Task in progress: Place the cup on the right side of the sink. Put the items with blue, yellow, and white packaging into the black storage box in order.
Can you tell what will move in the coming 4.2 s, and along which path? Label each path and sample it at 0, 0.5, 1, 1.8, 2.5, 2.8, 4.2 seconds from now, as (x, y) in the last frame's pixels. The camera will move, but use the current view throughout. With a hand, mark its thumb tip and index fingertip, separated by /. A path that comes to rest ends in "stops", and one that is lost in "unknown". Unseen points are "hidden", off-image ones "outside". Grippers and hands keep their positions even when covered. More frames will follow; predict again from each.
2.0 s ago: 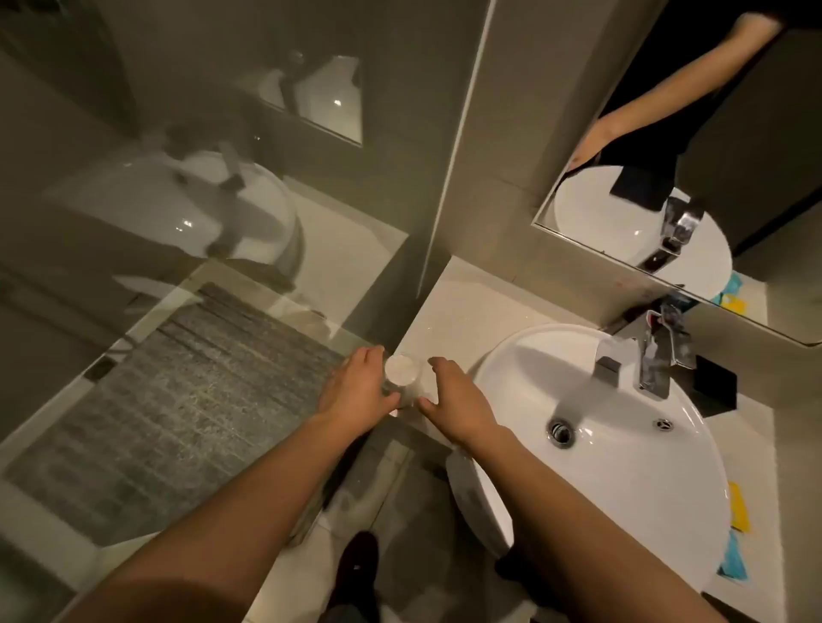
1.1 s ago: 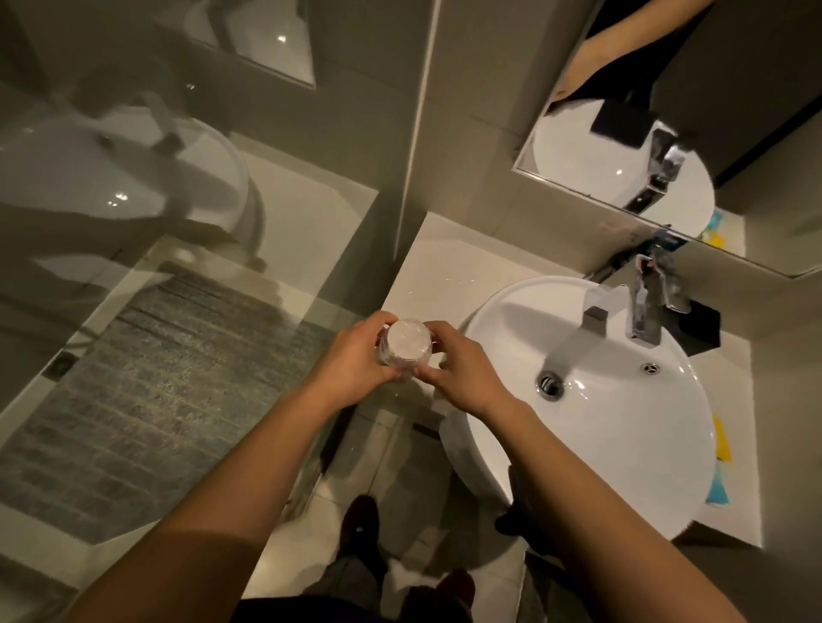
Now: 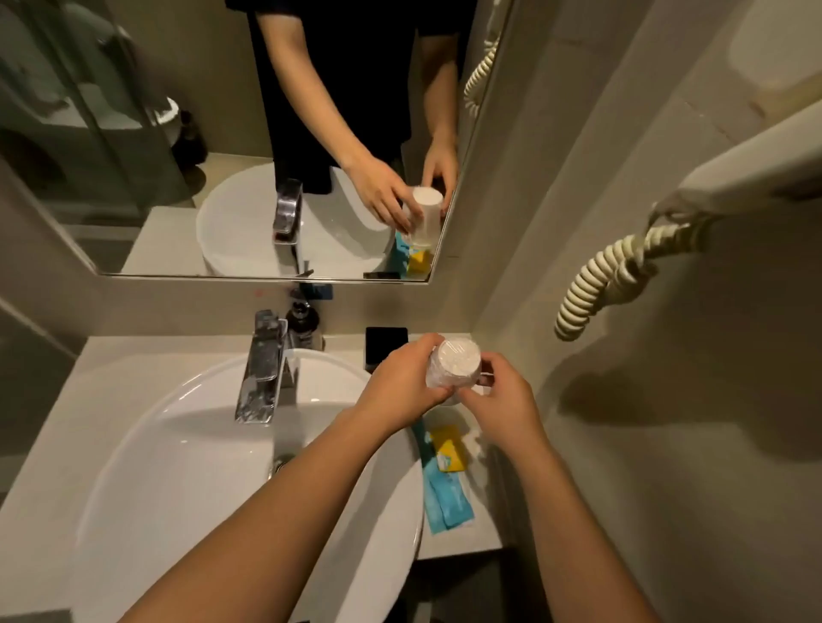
plastic-wrapped white cup: (453, 366) (456, 322) (455, 319) (437, 335) stops
long blue packet: (430, 475) (430, 475) (430, 475) (424, 450) (431, 354) (396, 283) (381, 319)
left hand: (460, 389)/(450, 346) (452, 352)/(448, 325) (452, 351)/(448, 324) (356, 379)/(324, 367) (359, 382)/(314, 357) stops
right hand: (456, 386)/(465, 357) (460, 348)/(466, 331) (460, 353)/(468, 334) (405, 422)/(420, 420) (442, 335)/(444, 345) (407, 272)/(410, 280) (438, 362)/(441, 360)

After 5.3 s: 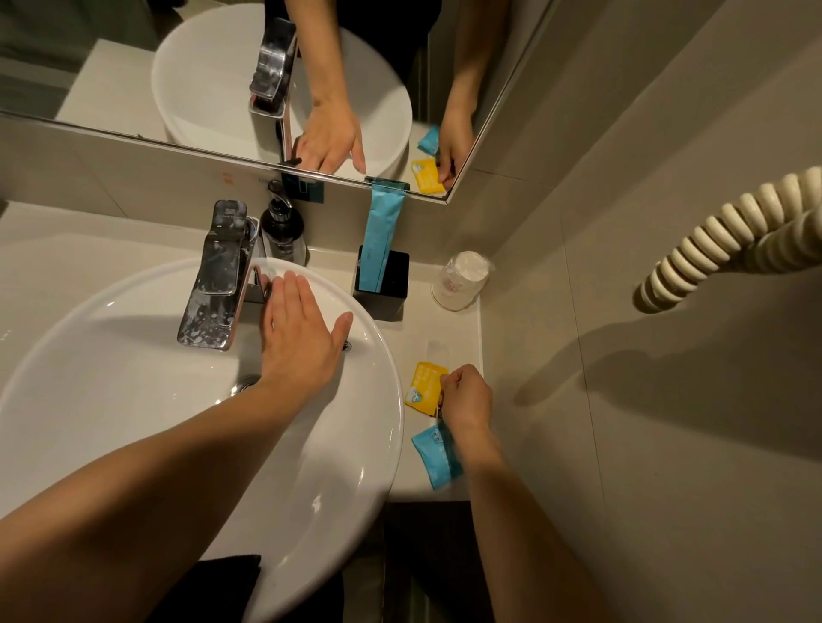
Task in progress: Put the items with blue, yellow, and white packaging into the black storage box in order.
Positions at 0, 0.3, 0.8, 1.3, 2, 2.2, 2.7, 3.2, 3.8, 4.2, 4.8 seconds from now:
long white packet with black logo: (442, 398) (439, 399) (437, 396) (461, 273) (427, 296) (438, 298) (424, 227) (376, 207) (377, 224) (386, 220) (386, 220)
small yellow sachet: (426, 388) (426, 388) (426, 388) (426, 388) (426, 388) (426, 388) (426, 388) (426, 388) (426, 388) (426, 388) (407, 360)
small blue sachet: (438, 455) (438, 455) (438, 455) (443, 325) (427, 357) (434, 357) (433, 391) stops
right hand: (453, 372)/(451, 386) (439, 373)/(451, 373) (440, 367)/(442, 387) (482, 270)/(478, 279) (451, 293)/(451, 306) (462, 295)/(461, 308) (463, 237)/(459, 244) (413, 217)/(409, 230) (410, 229)/(412, 230) (423, 325)/(431, 327) (439, 354)/(429, 355)

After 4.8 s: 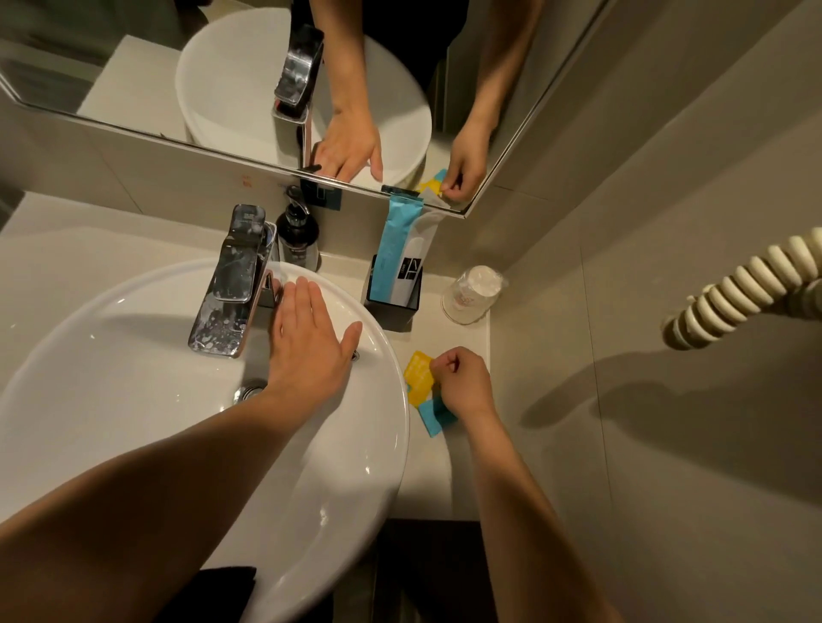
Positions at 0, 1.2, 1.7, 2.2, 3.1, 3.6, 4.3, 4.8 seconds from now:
small yellow sachet: (420, 378) (384, 287) stops
small blue sachet: (435, 414) (435, 414) (435, 414) (440, 410) (417, 263) (392, 291) (389, 297) (397, 301)
right hand: (447, 368)/(437, 368) (400, 282)/(397, 286) (404, 273)/(400, 275) (443, 395)/(460, 393) (444, 259)/(439, 266) (404, 282)/(413, 294) (397, 292)/(399, 293) (378, 324)/(382, 328)

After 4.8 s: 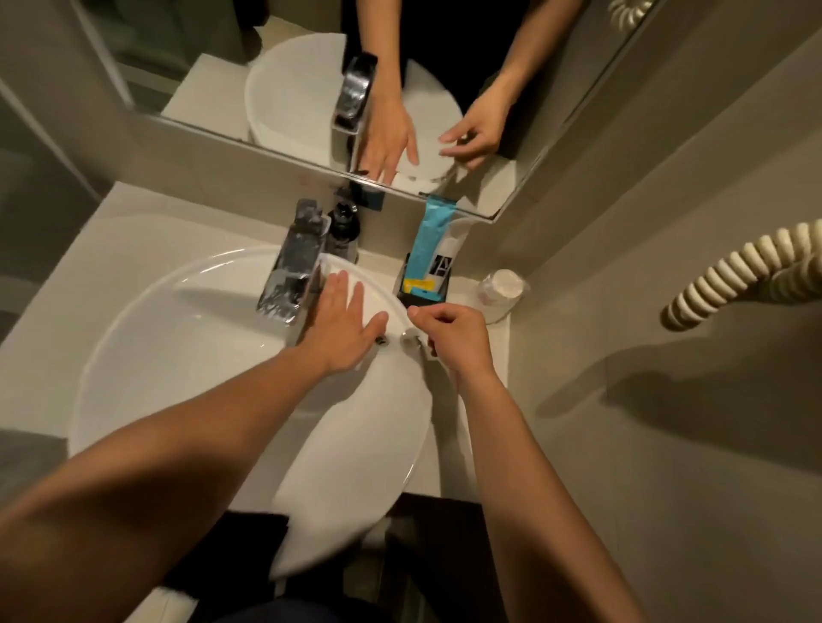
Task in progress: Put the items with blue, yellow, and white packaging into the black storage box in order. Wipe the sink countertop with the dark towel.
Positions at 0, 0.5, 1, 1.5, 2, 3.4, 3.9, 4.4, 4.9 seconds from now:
dark towel: (234, 552) (234, 552) (240, 525) (234, 514) (151, 411) (162, 227) (161, 233) (131, 272) (79, 357)
left hand: (384, 315)/(356, 283) (234, 487)/(227, 461) (207, 526)/(184, 490) (159, 525)/(122, 525) (23, 423)/(30, 394) (157, 243)/(175, 206) (158, 257)/(170, 209) (115, 280)/(130, 258) (38, 373)/(67, 348)
right hand: (410, 311)/(412, 315) (268, 500)/(309, 489) (243, 546)/(276, 534) (228, 514)/(259, 514) (160, 383)/(164, 406) (189, 266)/(215, 239) (193, 269)/(216, 241) (192, 269)/(215, 242) (190, 287)/(220, 249)

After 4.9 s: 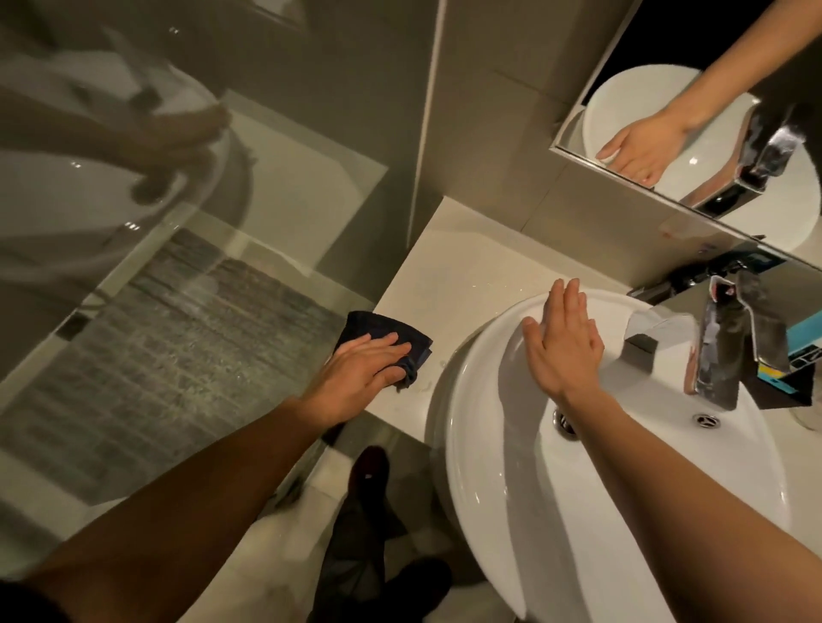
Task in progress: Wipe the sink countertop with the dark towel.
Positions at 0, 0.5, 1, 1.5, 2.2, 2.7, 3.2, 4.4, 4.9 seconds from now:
dark towel: (384, 347) (352, 408) (406, 315) (544, 215) (481, 275) (432, 324) (400, 395) (592, 233) (546, 264)
left hand: (398, 367)/(406, 346) (368, 422)/(374, 408) (399, 293)/(412, 312) (552, 206)/(537, 224) (496, 295)/(503, 280) (453, 347)/(460, 329) (426, 418)/(432, 394) (593, 227)/(590, 239) (557, 284)/(557, 292)

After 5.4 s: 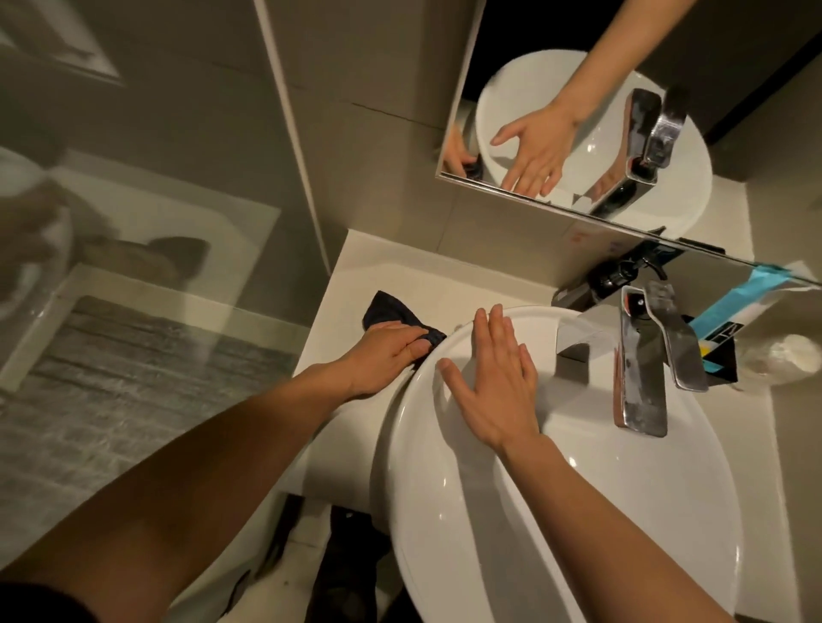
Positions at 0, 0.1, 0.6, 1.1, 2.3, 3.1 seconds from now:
dark towel: (401, 324) (388, 337) (337, 433) outside outside outside
left hand: (424, 342)/(428, 346) (410, 354)/(415, 357) (368, 451)/(371, 435) (359, 560)/(385, 562) outside/(493, 614) outside
right hand: (446, 359)/(484, 310) (447, 360)/(484, 310) (433, 389)/(465, 338) (410, 566)/(412, 497) outside outside

